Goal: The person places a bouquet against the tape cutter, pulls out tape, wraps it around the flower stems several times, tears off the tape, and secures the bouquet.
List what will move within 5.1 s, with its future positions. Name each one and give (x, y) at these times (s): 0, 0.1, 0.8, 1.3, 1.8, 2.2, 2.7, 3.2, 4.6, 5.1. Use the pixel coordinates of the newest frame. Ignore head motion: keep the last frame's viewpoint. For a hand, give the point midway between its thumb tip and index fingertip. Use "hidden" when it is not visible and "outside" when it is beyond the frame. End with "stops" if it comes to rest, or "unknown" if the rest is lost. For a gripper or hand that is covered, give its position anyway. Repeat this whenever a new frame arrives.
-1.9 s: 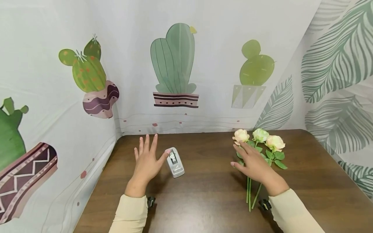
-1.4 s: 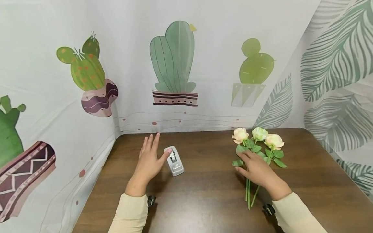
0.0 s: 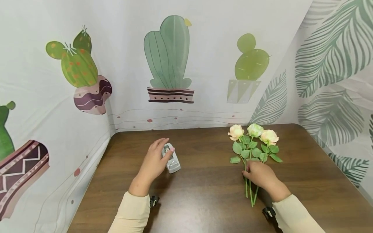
peach rose with leafy stem: (242, 156) (242, 156) (239, 157) (237, 156) (231, 156) (225, 156) (215, 158) (207, 160) (201, 162) (198, 159)
left hand: (168, 143) (169, 144) (177, 148) (185, 152) (190, 156) (199, 162) (200, 162) (201, 163) (200, 163) (197, 160)
right hand: (242, 173) (243, 173) (241, 173) (237, 173) (232, 174) (226, 174) (217, 176) (210, 179) (203, 183) (204, 179)

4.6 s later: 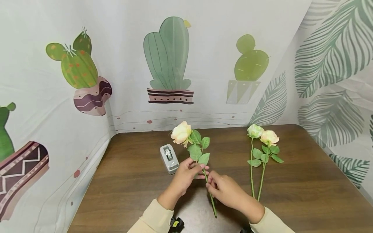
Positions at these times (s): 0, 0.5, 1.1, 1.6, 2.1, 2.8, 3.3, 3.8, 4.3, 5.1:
peach rose with leafy stem: (200, 162) (198, 160) (189, 155) (180, 150) (176, 148) (166, 145) stops
left hand: (200, 164) (196, 161) (188, 155) (179, 149) (175, 147) (165, 144) (163, 143) (164, 143) stops
right hand: (203, 184) (204, 180) (223, 163) (236, 159) (246, 158) (250, 162) (247, 167) (248, 170) (248, 168) (242, 163)

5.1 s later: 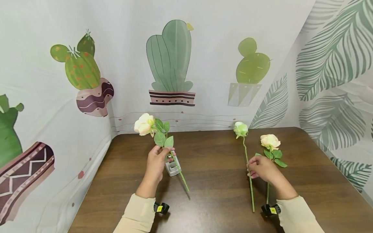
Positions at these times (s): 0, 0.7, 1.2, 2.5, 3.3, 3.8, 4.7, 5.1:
peach rose with leafy stem: (168, 148) (169, 148) (169, 148) (179, 152) (186, 157) (188, 159) stops
pale green rose with bare stem: (247, 160) (238, 158) (231, 158) (204, 156) (197, 157) (195, 159) (193, 162) (193, 162)
left hand: (167, 145) (167, 145) (168, 146) (178, 151) (186, 156) (188, 157) (190, 159) (190, 159)
right hand: (243, 165) (236, 165) (229, 165) (203, 165) (196, 167) (194, 169) (192, 170) (192, 171)

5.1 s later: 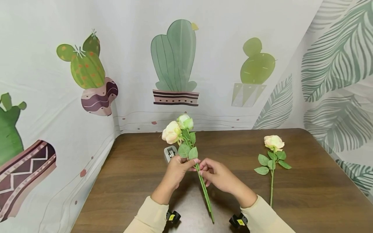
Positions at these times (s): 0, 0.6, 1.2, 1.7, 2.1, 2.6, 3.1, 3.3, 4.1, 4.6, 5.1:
peach rose with leafy stem: (192, 159) (188, 156) (184, 153) stops
pale green rose with bare stem: (196, 162) (192, 159) (188, 156) stops
peach rose with leafy stem: (273, 166) (273, 166) (273, 166) (273, 166) (273, 166) (273, 166) (273, 166) (273, 166) (273, 166) (271, 166) (266, 164)
left hand: (194, 159) (189, 156) (186, 153) stops
right hand: (195, 171) (198, 169) (217, 166) (232, 164) (244, 168) (255, 170) (265, 174) (267, 174) (267, 177) (266, 177) (262, 176)

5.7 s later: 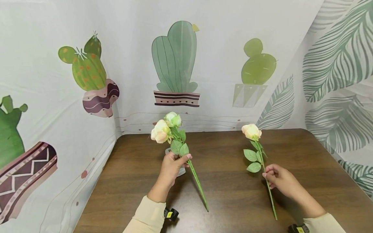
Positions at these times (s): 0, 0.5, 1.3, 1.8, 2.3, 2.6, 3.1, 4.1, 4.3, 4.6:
peach rose with leafy stem: (262, 161) (255, 158) (242, 154) (234, 152) (223, 150) (216, 152) (207, 152) (197, 155) stops
left hand: (185, 154) (186, 154) (186, 155) (187, 155) (188, 156) (189, 156) stops
right hand: (258, 173) (251, 171) (239, 170) (231, 167) (220, 165) (213, 165) (204, 165) (194, 167) stops

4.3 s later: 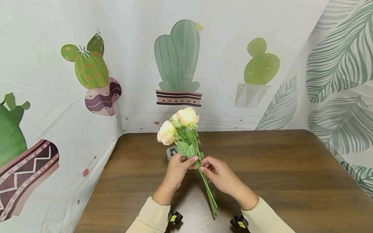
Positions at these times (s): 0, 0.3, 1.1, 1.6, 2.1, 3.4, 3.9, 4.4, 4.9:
peach rose with leafy stem: (191, 157) (192, 156) (190, 157) (193, 156) (192, 161) (176, 177) (172, 179) (167, 181) (170, 181)
pale green rose with bare stem: (195, 159) (196, 159) (196, 157) (198, 156) (197, 160) (184, 174) (179, 175) (174, 178) (177, 177)
peach rose with leafy stem: (199, 155) (199, 154) (198, 153) (198, 153) (195, 157) (183, 173) (178, 174) stops
left hand: (193, 155) (193, 155) (193, 155) (186, 150) (201, 160) (198, 172) (193, 174) (187, 178) (188, 173)
right hand: (196, 168) (196, 168) (199, 164) (202, 163) (201, 164) (198, 172) (195, 173) stops

